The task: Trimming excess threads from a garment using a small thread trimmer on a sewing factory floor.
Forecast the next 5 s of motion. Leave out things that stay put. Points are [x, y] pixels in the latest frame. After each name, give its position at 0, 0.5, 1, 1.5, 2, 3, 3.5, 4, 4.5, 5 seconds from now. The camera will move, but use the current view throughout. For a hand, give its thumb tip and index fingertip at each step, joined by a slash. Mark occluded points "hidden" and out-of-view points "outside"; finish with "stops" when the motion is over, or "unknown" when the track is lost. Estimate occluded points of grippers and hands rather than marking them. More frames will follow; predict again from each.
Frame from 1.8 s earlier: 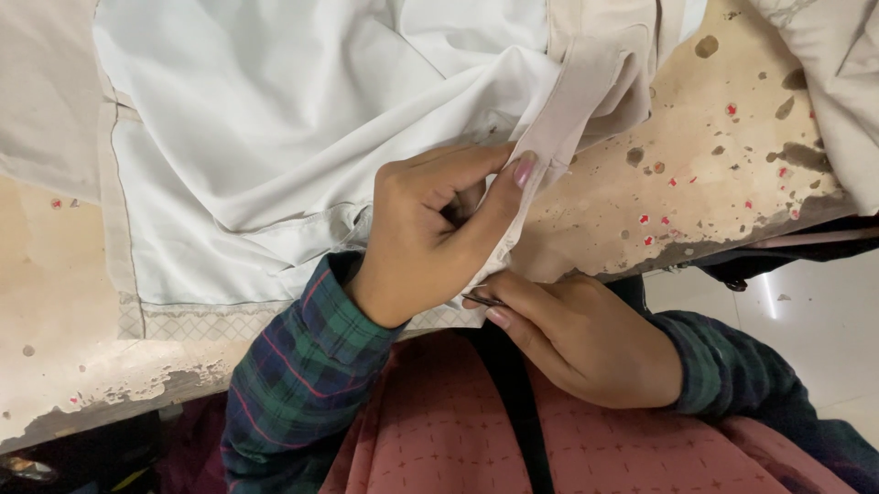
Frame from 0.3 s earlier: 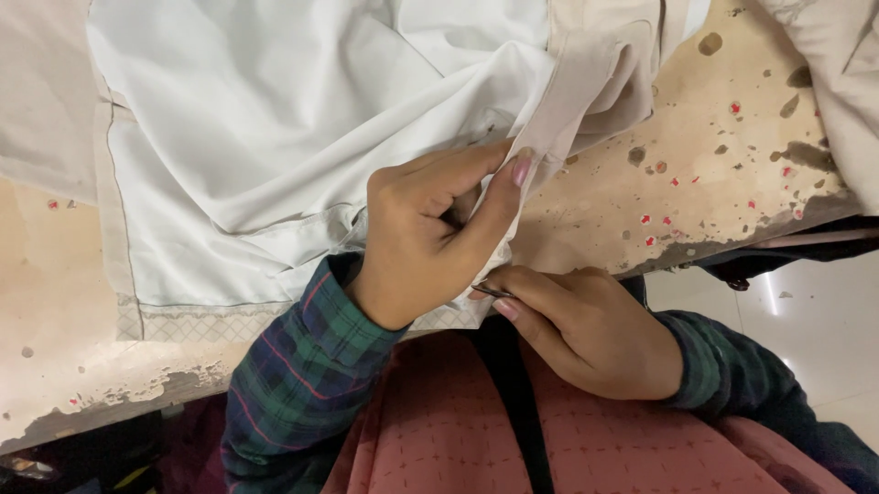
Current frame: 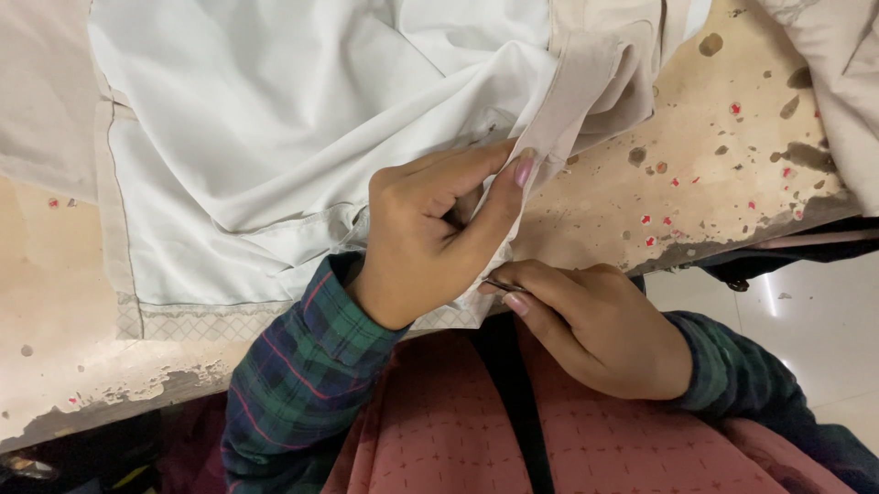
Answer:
green-handled thread trimmer: [511, 288] [507, 284] [504, 282] [538, 258] [507, 287] [512, 287] [505, 289] [499, 284] [546, 315] [522, 289]
left hand: [520, 159]/[516, 194] [519, 161]/[527, 183] [520, 155]/[484, 221] [519, 155]/[508, 203] [521, 153]/[524, 194] [519, 152]/[496, 214] [518, 153]/[500, 212] [513, 150]/[516, 194] [517, 143]/[508, 202] [519, 152]/[519, 203]
right hand: [518, 299]/[493, 280] [513, 296]/[493, 281] [513, 294]/[493, 276] [530, 272]/[509, 277] [506, 298]/[484, 289] [512, 300]/[484, 299] [506, 302]/[480, 286] [504, 295]/[489, 286] [500, 318]/[491, 299] [483, 289]/[491, 273]

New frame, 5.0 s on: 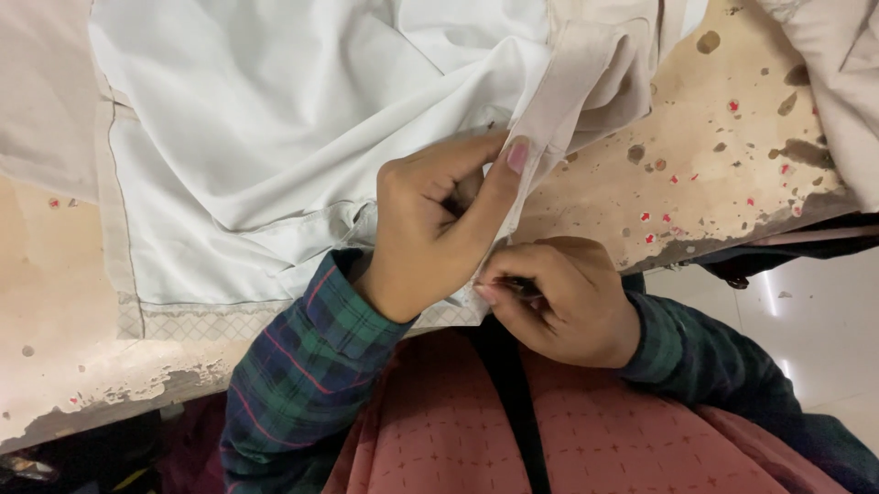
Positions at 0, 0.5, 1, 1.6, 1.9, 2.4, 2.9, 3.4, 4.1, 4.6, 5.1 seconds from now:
beige garment with white lining: [369, 151] [368, 149] [379, 143] [306, 178] [300, 178] [304, 168] [331, 108] [331, 87] [311, 98] stops
green-handled thread trimmer: [522, 287] [542, 326] [677, 264] [559, 130] [478, 47] [760, 24] [782, 30] [565, 232] [520, 236] [521, 234] [540, 232]
left hand: [519, 148]/[519, 200] [521, 144]/[477, 215] [422, 241]/[414, 273] [172, 344]/[172, 324] [162, 359]/[164, 359] [165, 264]/[167, 253] [579, 117]/[572, 124] [517, 136]/[521, 155] [516, 141]/[522, 145] [515, 139]/[524, 143] [518, 131]/[531, 147]
right hand: [483, 286]/[491, 271] [514, 337]/[518, 339] [610, 277]/[631, 271] [496, 141]/[519, 107] [446, 78]/[456, 70] [672, 38]/[660, 51] [695, 40]/[682, 42] [564, 243]/[532, 224] [525, 248]/[493, 221] [523, 245]/[491, 218] [540, 226]/[514, 229]

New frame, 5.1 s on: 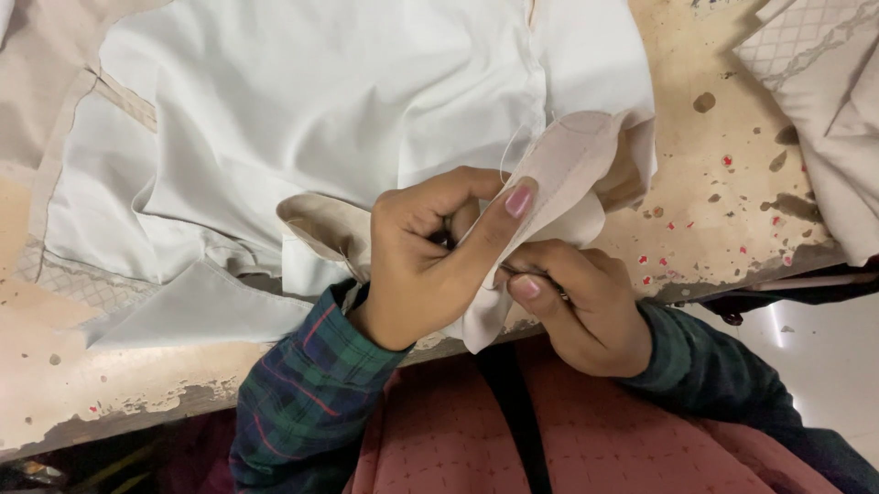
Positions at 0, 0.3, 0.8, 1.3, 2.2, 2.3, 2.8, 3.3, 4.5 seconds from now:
green-handled thread trimmer: [541, 277] [591, 254] [546, 271] [546, 271] [575, 248] [576, 246] [575, 242] [694, 215] [586, 264]
left hand: [523, 196]/[534, 207] [526, 198]/[533, 213] [527, 201]/[533, 215] [531, 203]/[534, 219] [535, 207]/[533, 225] [535, 207]/[533, 225] [535, 209]/[532, 230] [536, 207]/[534, 228] [534, 199]/[536, 240]
right hand: [541, 273]/[517, 271] [579, 255]/[550, 253] [538, 276]/[516, 257] [539, 277]/[520, 262] [571, 255]/[556, 241] [571, 252]/[556, 240] [570, 249]/[559, 230] [688, 208]/[662, 210] [561, 262]/[539, 252]

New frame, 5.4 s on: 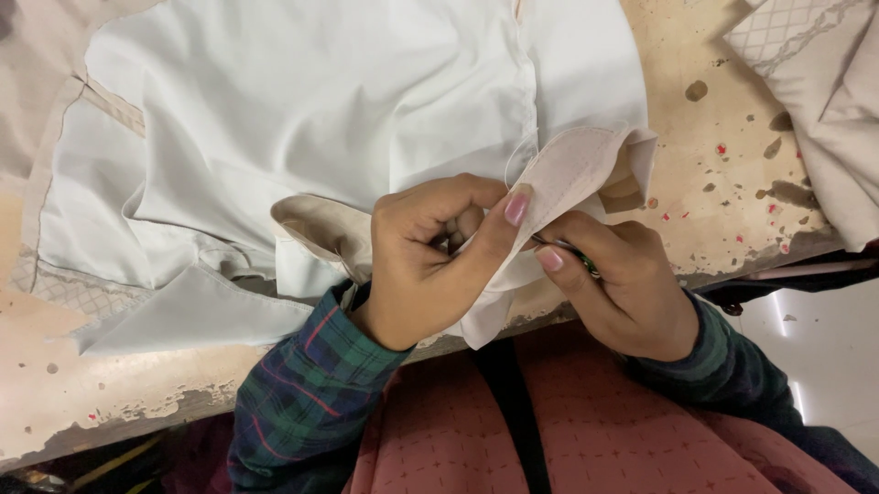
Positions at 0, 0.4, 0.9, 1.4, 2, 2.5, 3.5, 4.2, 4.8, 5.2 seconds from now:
green-handled thread trimmer: [573, 251] [572, 252] [559, 252] [574, 256] [595, 262] [804, 205] [839, 82] [763, 154] [588, 252] [591, 248]
left hand: [521, 200]/[521, 230] [522, 200]/[522, 229] [534, 204]/[526, 232] [532, 189]/[527, 223] [522, 195]/[535, 235] [519, 188]/[499, 249] [449, 209]/[400, 265] [524, 202]/[527, 223] [529, 219]/[540, 232] [523, 217]/[537, 225]
right hand: [552, 252]/[544, 255] [551, 251]/[545, 254] [549, 254]/[540, 253] [503, 310]/[512, 302] [532, 238]/[545, 242] [808, 199]/[774, 187] [824, 34]/[768, 50] [783, 122]/[737, 133] [563, 256]/[542, 238] [570, 252]/[544, 238]

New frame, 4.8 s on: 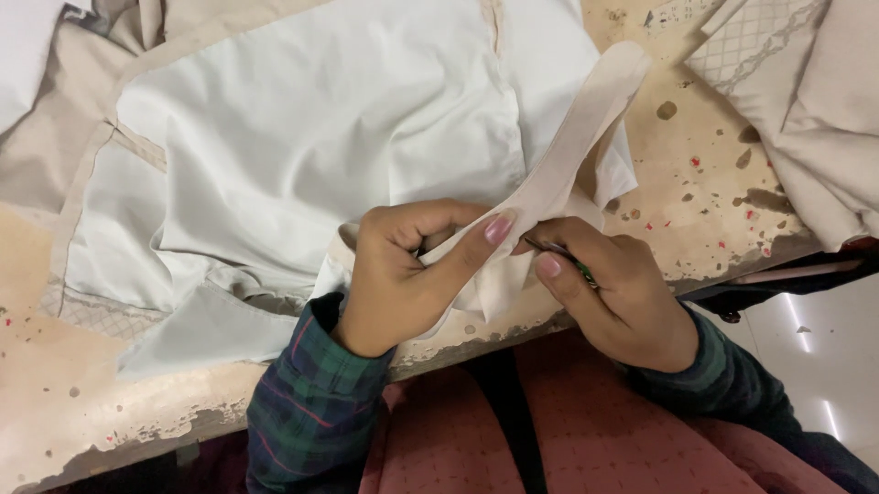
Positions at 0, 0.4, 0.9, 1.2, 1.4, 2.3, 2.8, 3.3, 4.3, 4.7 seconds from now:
green-handled thread trimmer: [569, 258] [572, 254] [566, 254] [564, 254] [564, 256] [560, 248] [545, 284] [522, 282] stops
left hand: [507, 226]/[519, 239] [502, 225]/[517, 233] [502, 224]/[516, 232] [502, 223]/[516, 234] [503, 221]/[518, 236] [500, 212]/[518, 248] [496, 210]/[512, 239] [500, 213]/[514, 238] stops
right hand: [546, 262]/[527, 247] [552, 258]/[529, 246] [547, 258]/[533, 245] [546, 259]/[534, 246] [547, 256]/[539, 251] [549, 252]/[539, 261] [522, 285]/[498, 274] [511, 285]/[497, 274] [505, 285]/[488, 274] [510, 284]/[495, 274]

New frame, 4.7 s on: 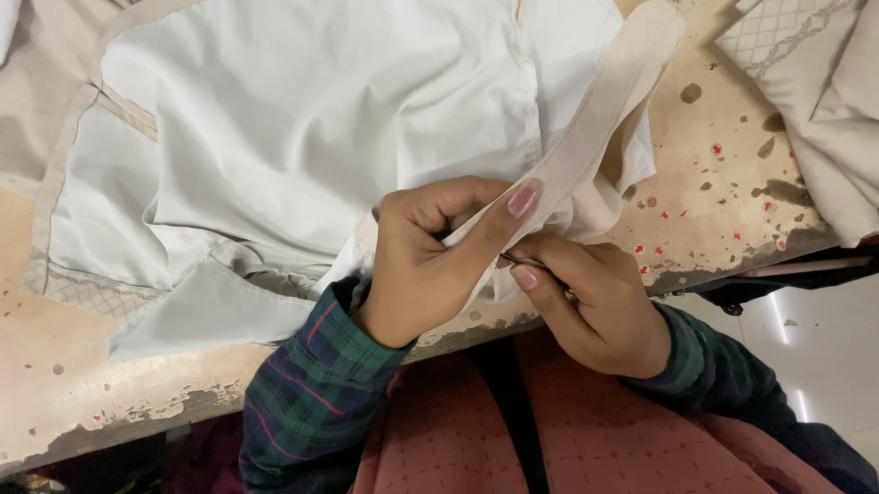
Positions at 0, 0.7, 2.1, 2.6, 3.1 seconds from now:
green-handled thread trimmer: [540, 268] [624, 236] [661, 221] [588, 271] [539, 395]
right hand: [526, 270]/[509, 260] [598, 234]/[572, 229] [632, 225]/[611, 230] [532, 239]/[540, 246] [488, 365]/[498, 371]

